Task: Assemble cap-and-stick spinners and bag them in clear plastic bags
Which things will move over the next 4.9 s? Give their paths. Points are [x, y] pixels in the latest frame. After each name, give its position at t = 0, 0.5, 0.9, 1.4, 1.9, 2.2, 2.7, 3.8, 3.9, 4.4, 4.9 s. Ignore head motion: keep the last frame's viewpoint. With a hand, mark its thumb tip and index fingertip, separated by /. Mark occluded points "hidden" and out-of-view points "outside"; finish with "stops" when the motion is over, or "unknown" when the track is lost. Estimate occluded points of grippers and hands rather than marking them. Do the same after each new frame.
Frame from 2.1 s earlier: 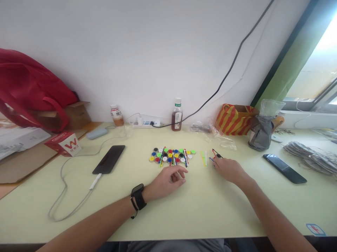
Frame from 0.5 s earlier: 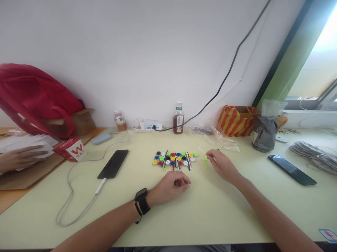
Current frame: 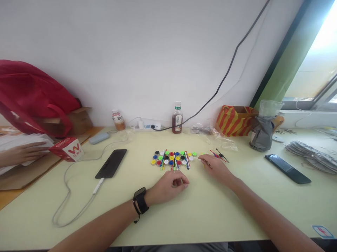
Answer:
white plastic stick: [200, 158] [198, 165] [197, 171] [194, 174] [191, 161] [199, 154] [188, 166] [184, 170] [183, 169] [187, 173] [185, 166]
white round cap: [192, 159] [192, 159] [191, 175] [184, 179] [185, 169] [181, 164] [183, 165] [183, 170] [183, 169] [187, 170] [185, 163]
left hand: [188, 186]/[188, 187] [188, 186]/[188, 188] [187, 187]/[189, 176] [187, 183]/[184, 180] [190, 173]/[189, 168] [186, 170]/[183, 163] [187, 170]/[186, 163] [187, 172]/[186, 169] [187, 172]/[186, 170] [188, 172]/[188, 169] [184, 166]/[182, 161]
right hand: [204, 161]/[199, 162] [205, 162]/[200, 163] [206, 171]/[201, 174] [198, 172]/[201, 177] [194, 161]/[193, 167] [197, 153]/[195, 157] [193, 164]/[192, 164] [189, 167]/[189, 168] [189, 167]/[189, 168] [192, 163]/[191, 157] [193, 164]/[189, 159]

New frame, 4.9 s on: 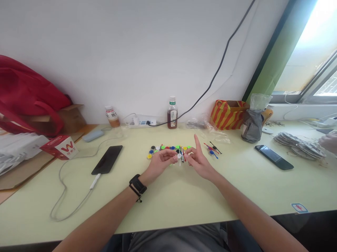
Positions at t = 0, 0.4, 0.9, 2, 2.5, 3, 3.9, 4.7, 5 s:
left hand: [178, 159]/[177, 155] [180, 161]/[178, 158] [183, 165]/[182, 159] [183, 166]/[182, 167] stops
right hand: [186, 156]/[183, 152] [182, 159]/[184, 159] [186, 156]/[188, 157] [200, 155]/[198, 156] [196, 152]/[194, 153] [197, 154]/[194, 153] [195, 155]/[192, 158] [194, 157]/[192, 159] [194, 155]/[196, 161]

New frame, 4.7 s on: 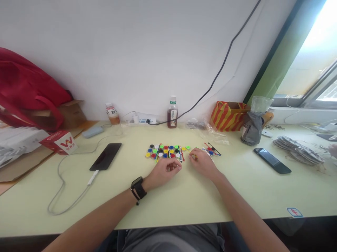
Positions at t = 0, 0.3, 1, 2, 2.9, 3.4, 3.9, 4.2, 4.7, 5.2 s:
yellow plastic stick: [194, 157] [194, 156] hidden [176, 162] [179, 161] [179, 163] stops
yellow round cap: [184, 149] [185, 151] [179, 172] [178, 166] [176, 163] [177, 165] [177, 166] [177, 165] [177, 165] [180, 160]
left hand: [181, 168]/[180, 171] [180, 167]/[180, 169] [181, 176]/[180, 172] [183, 174]/[183, 163] [180, 167]/[180, 163] [181, 169]/[180, 166] [180, 169]/[180, 166] [179, 169]/[180, 167] [181, 168]/[182, 164] [180, 162]/[179, 158]
right hand: [191, 157]/[190, 160] [192, 155]/[194, 161] [184, 161]/[194, 165] [184, 162]/[183, 163] [183, 161]/[183, 163] [183, 162]/[182, 162] [183, 162]/[181, 163] [183, 162]/[181, 163] [184, 160]/[182, 161] [186, 163]/[180, 150]

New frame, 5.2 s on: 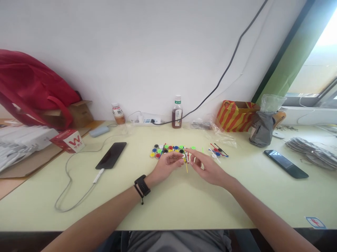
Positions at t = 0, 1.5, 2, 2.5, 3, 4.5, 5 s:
yellow plastic stick: [186, 165] hidden hidden hidden hidden [215, 155] [215, 155]
yellow round cap: [185, 160] hidden hidden hidden hidden [214, 154] [214, 154]
green plastic stick: [204, 154] [204, 154] [198, 162] [203, 157] [202, 154] [183, 162] [191, 160]
green round cap: [193, 148] [193, 148] [193, 148] [193, 148] [193, 148] [184, 164] [184, 164]
left hand: [185, 162]/[184, 158] [187, 168]/[186, 169] [188, 172]/[187, 174] [188, 173]/[187, 175] [188, 173]/[187, 175] [190, 176]/[191, 161] [189, 169]/[190, 165]
right hand: [192, 163]/[185, 150] [214, 155]/[211, 153] [204, 158]/[201, 160] [207, 154]/[203, 154] [206, 158]/[201, 158] [191, 159]/[186, 161] [188, 163]/[187, 162]

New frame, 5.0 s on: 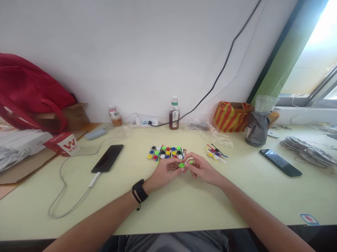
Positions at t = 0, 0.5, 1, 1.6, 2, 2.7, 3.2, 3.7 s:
yellow plastic stick: [212, 156] [212, 156] [212, 156] [212, 156] [212, 156] [212, 156] [207, 161] [202, 166]
green plastic stick: [187, 162] [182, 161] [183, 165] [183, 166] [186, 171] [180, 160] [174, 158] [181, 179]
green round cap: [182, 165] [180, 162] [181, 166] [181, 167] [185, 166] [178, 158] [180, 167] [183, 177]
blue cap-and-stick spinner: [218, 154] [218, 154] [218, 154] [218, 154] [218, 154] [218, 154] [211, 162] [204, 169]
black cap-and-stick spinner: [217, 150] [217, 150] [217, 150] [217, 150] [217, 150] [217, 150] [209, 147] [203, 161]
left hand: [186, 171]/[187, 166] [183, 167]/[180, 163] [184, 171]/[180, 166] [185, 173]/[183, 167] [184, 167]/[183, 165] [176, 156]/[177, 155] [176, 156]/[175, 157] [182, 182]/[189, 179]
right hand: [185, 164]/[184, 163] [187, 158]/[182, 158] [187, 163]/[185, 159] [187, 161]/[185, 160] [190, 158]/[189, 146] [191, 159]/[193, 162] [208, 155]/[205, 150] [208, 175]/[200, 163]

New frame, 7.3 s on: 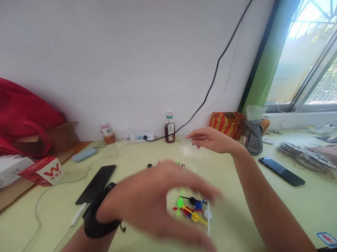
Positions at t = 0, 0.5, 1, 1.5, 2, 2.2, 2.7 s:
small clear plastic bag: [188, 143] [178, 146] [177, 147] [173, 145] [174, 151] [176, 158] [175, 158]
right hand: [194, 143]/[187, 140] [184, 153]/[178, 137] [179, 146]/[182, 132] [177, 153]/[180, 136] [180, 141]/[182, 142] [179, 142]/[181, 138] [180, 149]/[179, 145]

